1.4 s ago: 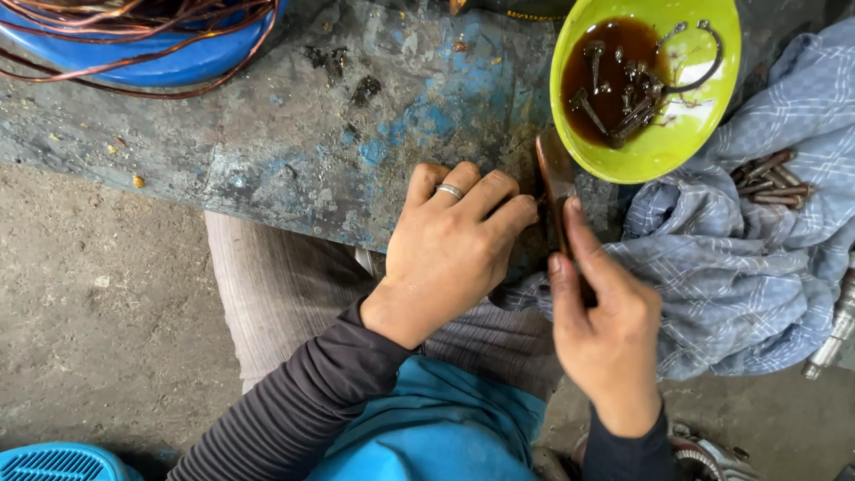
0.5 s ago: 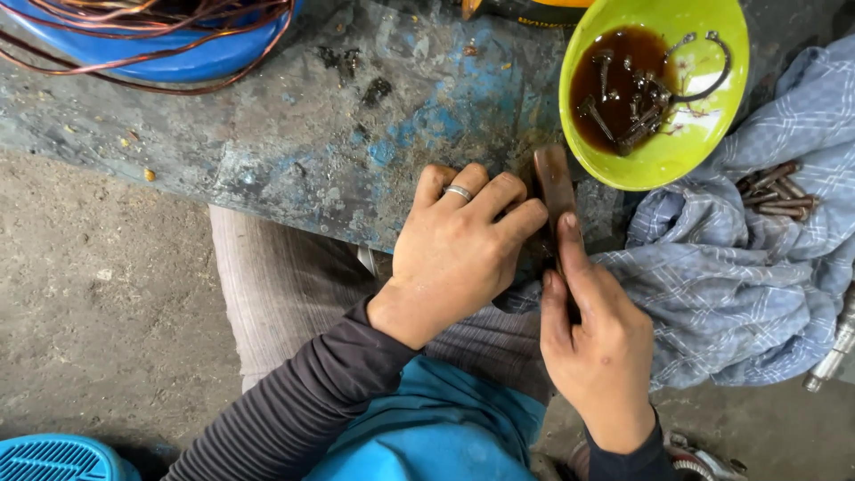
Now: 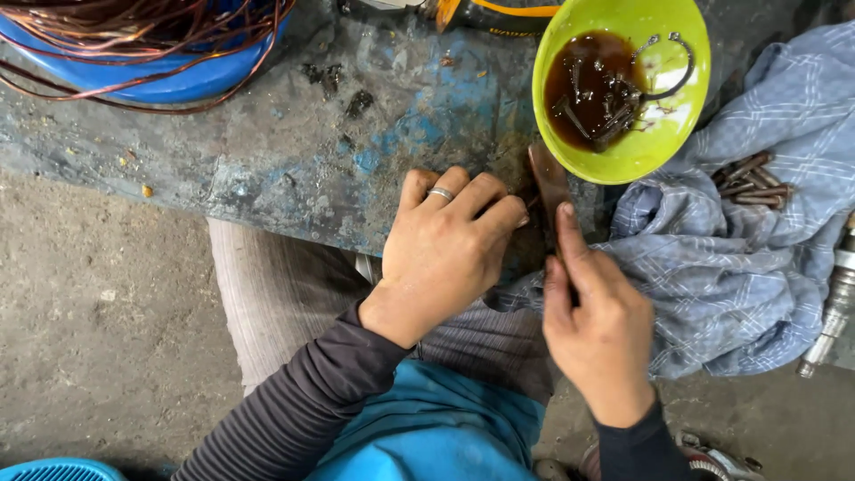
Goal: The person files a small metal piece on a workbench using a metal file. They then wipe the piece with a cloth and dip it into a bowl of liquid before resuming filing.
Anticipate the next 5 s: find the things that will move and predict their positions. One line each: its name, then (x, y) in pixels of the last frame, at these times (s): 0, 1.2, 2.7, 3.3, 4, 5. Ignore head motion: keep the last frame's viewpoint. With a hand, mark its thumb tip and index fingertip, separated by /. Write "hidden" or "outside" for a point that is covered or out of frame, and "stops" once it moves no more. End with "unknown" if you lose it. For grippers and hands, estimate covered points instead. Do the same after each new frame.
wooden-handled wire brush: (560, 235) (553, 254) (566, 264) (547, 282) (557, 270) (566, 273)
small metal bolt: hidden hidden (535, 232) (525, 253) (534, 238) (547, 241)
left hand: (516, 212)/(509, 214) (501, 219)/(515, 210) (508, 220)/(509, 216) (518, 227)/(504, 224) (515, 268)/(524, 210) (548, 269)/(558, 220)
right hand: (555, 266)/(565, 212) (539, 290)/(554, 235) (550, 291)/(569, 232) (532, 310)/(546, 254) (565, 292)/(566, 236) (566, 318)/(572, 249)

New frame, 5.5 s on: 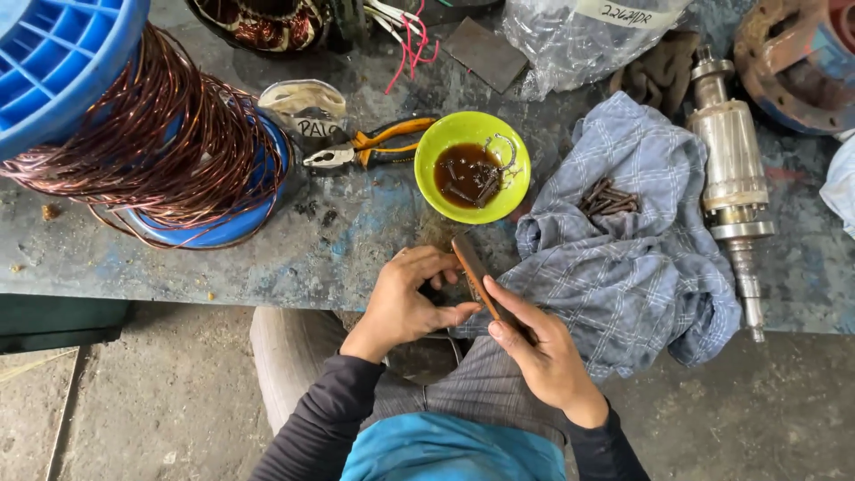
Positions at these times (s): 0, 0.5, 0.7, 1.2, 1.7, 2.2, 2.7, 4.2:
wooden-handled wire brush: (484, 293) (487, 292) (486, 289) (491, 290) (521, 307) (496, 293) (381, 242) (373, 258)
small metal bolt: hidden hidden hidden (472, 283) (472, 275) (438, 264) (377, 306) (534, 336)
left hand: (479, 311)/(463, 270) (482, 305)/(463, 271) (484, 307)/(467, 271) (481, 302)/(467, 262) (479, 293)/(461, 259) (449, 279)/(433, 247) (390, 324)/(370, 288) (539, 364)/(540, 298)
right hand: (493, 329)/(486, 282) (493, 318)/(484, 273) (488, 315)/(485, 274) (493, 315)/(490, 271) (516, 342)/(519, 290) (506, 333)/(501, 278) (408, 283)/(419, 222) (540, 332)/(542, 358)

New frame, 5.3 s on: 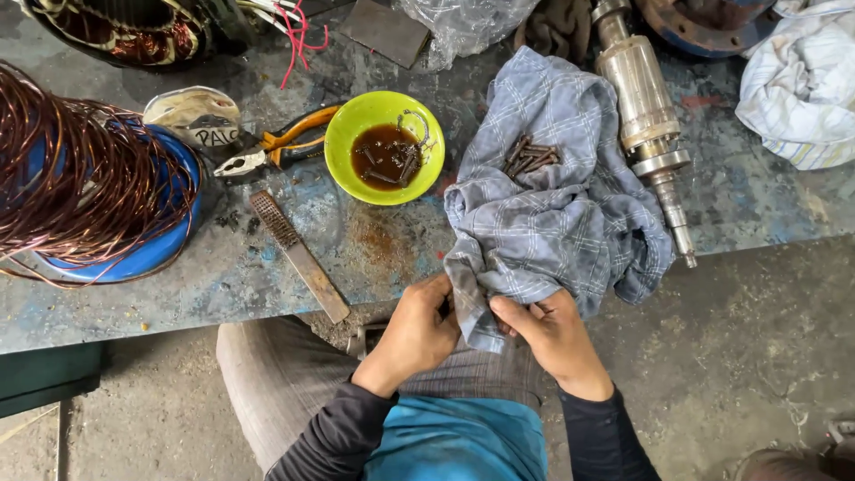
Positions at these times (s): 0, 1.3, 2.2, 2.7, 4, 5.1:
left hand: (472, 306)/(464, 302) (477, 284)/(476, 294) (471, 282)/(481, 280) (485, 284)/(481, 272) (478, 275)/(479, 283) (482, 290)/(475, 283)
right hand: (495, 305)/(492, 298) (496, 276)/(491, 263) (495, 283)/(502, 279) (507, 274)/(511, 289) (505, 268)/(499, 262) (515, 280)/(500, 240)

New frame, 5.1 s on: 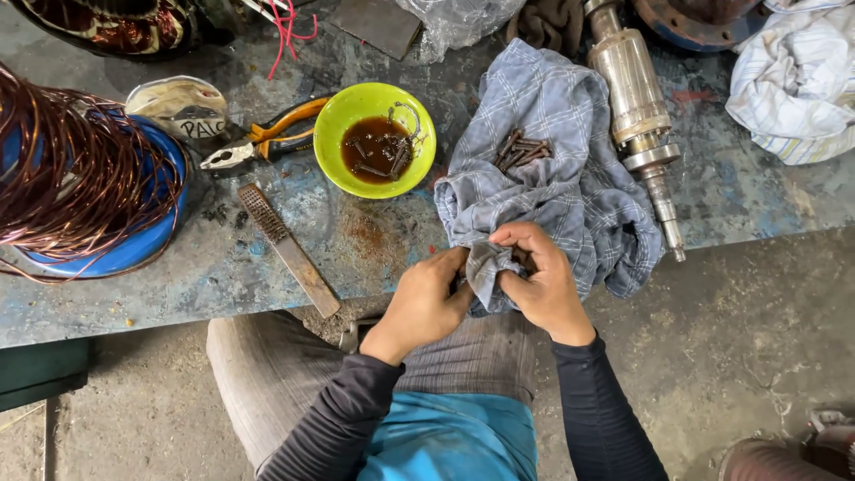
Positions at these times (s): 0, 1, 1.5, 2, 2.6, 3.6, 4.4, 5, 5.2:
left hand: (474, 285)/(467, 278) (484, 285)/(467, 280) (484, 276)/(472, 279) (475, 280)/(471, 281) (474, 277)/(468, 275) (486, 277)/(469, 282) (472, 281)/(477, 261) (466, 256)/(483, 248) (487, 264)/(485, 233)
right hand: (506, 275)/(492, 234) (506, 261)/(478, 230) (511, 253)/(483, 221) (505, 279)/(485, 235) (504, 258)/(481, 225) (508, 251)/(474, 222) (507, 263)/(488, 230) (544, 253)/(545, 231) (530, 266)/(530, 235)

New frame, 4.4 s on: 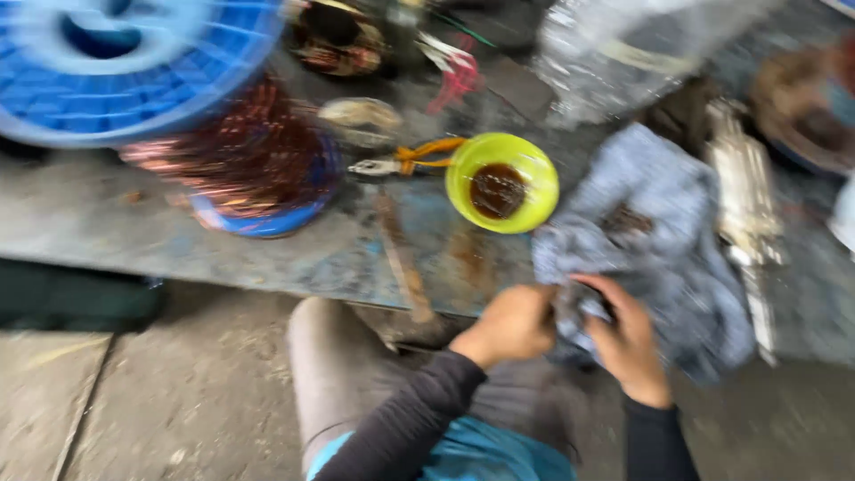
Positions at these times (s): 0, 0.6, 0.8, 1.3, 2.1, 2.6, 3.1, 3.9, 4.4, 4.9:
left hand: (546, 326)/(554, 309) (552, 300)/(570, 297) (574, 313)/(578, 284) (583, 294)/(578, 305) (563, 285)/(562, 289) (573, 300)/(570, 298) (558, 295)/(556, 299) (553, 299)/(557, 299) (557, 293)/(555, 292) (557, 290)/(557, 272)
right hand: (588, 316)/(575, 282) (626, 316)/(630, 296) (608, 325)/(616, 296) (603, 329)/(604, 303) (598, 310)/(615, 314) (623, 307)/(604, 298) (591, 307)/(593, 306) (583, 294)/(574, 311) (581, 302)/(577, 311) (578, 305)/(571, 311)

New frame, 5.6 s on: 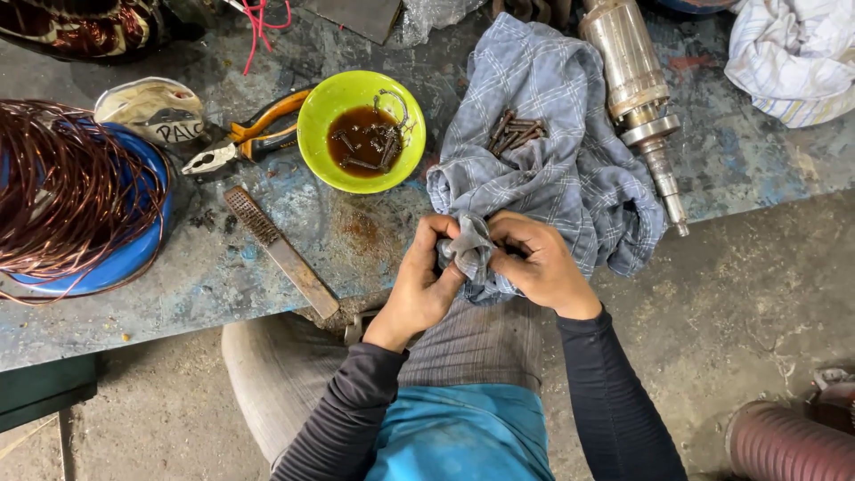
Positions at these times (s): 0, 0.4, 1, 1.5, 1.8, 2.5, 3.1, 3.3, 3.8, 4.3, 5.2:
small metal bolt: hidden hidden hidden hidden hidden hidden hidden (510, 272) (535, 286) (504, 293) hidden
blue checked cloth: (540, 164) (538, 165) (544, 166) (543, 167) (542, 168) (540, 171) (541, 170) (543, 167) (549, 168) (556, 175) (549, 168)
left hand: (465, 255)/(461, 235) (463, 244)/(463, 230) (467, 250)/(473, 235) (469, 253)/(480, 234) (478, 260)/(482, 245) (463, 238)/(474, 239) (473, 251)/(483, 251) (474, 255)/(487, 242) (450, 256)/(443, 201) (502, 300)/(509, 288) (519, 255)/(532, 220)
right hand: (483, 252)/(489, 254) (480, 255)/(489, 251) (486, 240)/(492, 254) (484, 244)/(500, 262) (509, 227)/(486, 231) (523, 209)/(524, 179) (505, 279)/(510, 258) (517, 291)/(519, 257) (563, 302)/(548, 281) (528, 301)/(514, 282) (508, 260)/(510, 235)

